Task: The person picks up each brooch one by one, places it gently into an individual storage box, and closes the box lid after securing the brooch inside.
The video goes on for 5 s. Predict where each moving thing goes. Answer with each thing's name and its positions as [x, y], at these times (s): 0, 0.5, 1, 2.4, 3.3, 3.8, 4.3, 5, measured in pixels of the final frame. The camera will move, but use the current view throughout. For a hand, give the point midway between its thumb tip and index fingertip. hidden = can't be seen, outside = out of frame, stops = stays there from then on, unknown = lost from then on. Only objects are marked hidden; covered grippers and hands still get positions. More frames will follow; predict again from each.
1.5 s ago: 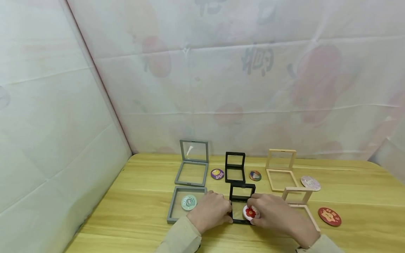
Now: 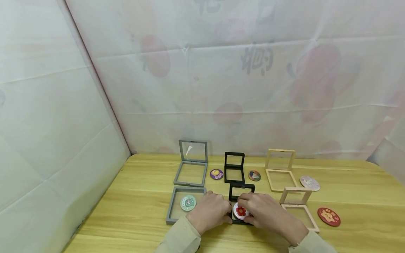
left hand: [233, 224] [234, 224] [234, 224] [230, 208] [232, 188] [232, 191] [232, 193] [236, 195]
right hand: [245, 218] [244, 218] [245, 219] [253, 217] [256, 196] [251, 188] [250, 191] [250, 199]

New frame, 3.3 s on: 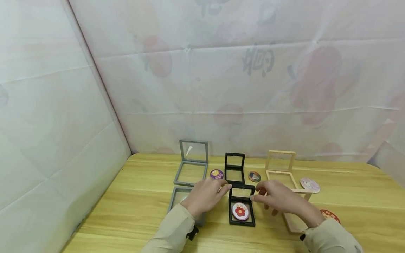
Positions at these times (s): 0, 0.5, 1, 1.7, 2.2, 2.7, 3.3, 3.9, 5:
left hand: [232, 188] [232, 192] [232, 193] [236, 195] [237, 201] [238, 206] [235, 216] [234, 220] [235, 221]
right hand: [256, 197] [251, 189] [250, 192] [250, 199] [250, 204] [250, 206] [250, 211] [249, 213] [249, 216]

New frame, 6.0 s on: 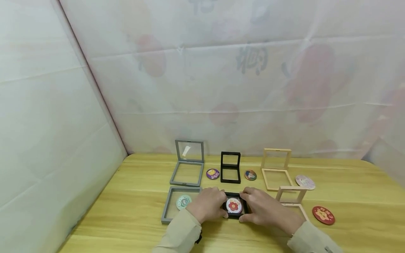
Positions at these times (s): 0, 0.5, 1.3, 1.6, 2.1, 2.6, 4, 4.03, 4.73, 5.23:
left hand: [229, 215] [230, 211] [243, 207] [246, 212] [249, 210] [251, 212] [270, 218] [270, 219] [281, 223] [288, 226]
right hand: [242, 211] [242, 211] [257, 207] [261, 209] [271, 213] [283, 211] [313, 210] [313, 210] [318, 212] [321, 216]

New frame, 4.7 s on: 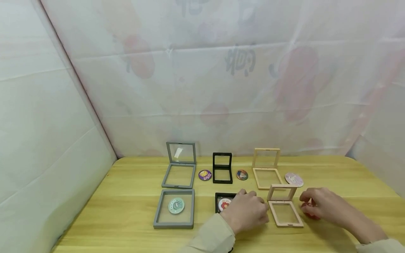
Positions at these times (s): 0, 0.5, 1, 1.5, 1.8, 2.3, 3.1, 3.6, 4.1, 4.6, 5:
red brooch with gold star: [311, 210] [310, 208] [311, 208] [311, 209] [311, 208] [307, 207] [298, 207] [287, 208] [286, 209] stops
left hand: [272, 220] [279, 224] [278, 228] [279, 228] [278, 228] [276, 228] [278, 227] [278, 227] [277, 227] [278, 228] [272, 210]

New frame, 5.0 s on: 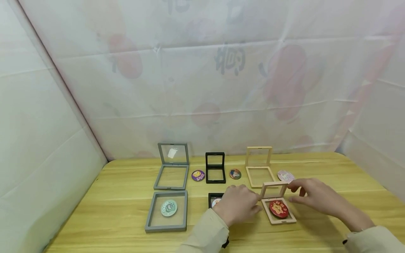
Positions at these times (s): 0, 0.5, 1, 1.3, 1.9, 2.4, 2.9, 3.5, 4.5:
left hand: [265, 209] [271, 200] [262, 196] [263, 189] [268, 183] [269, 183] [270, 185] [269, 184] [273, 192]
right hand: [292, 198] [293, 193] [293, 188] [290, 187] [288, 185] [286, 186] [286, 186] [284, 184] [283, 193]

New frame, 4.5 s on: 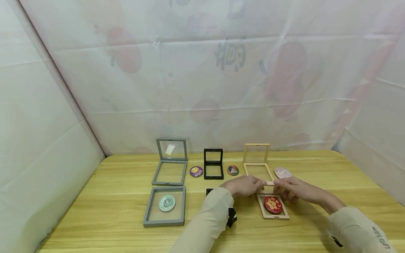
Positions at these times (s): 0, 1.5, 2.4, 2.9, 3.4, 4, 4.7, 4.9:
left hand: [270, 189] [272, 202] [269, 214] [268, 212] [267, 214] stops
right hand: [280, 189] [282, 202] [280, 208] stops

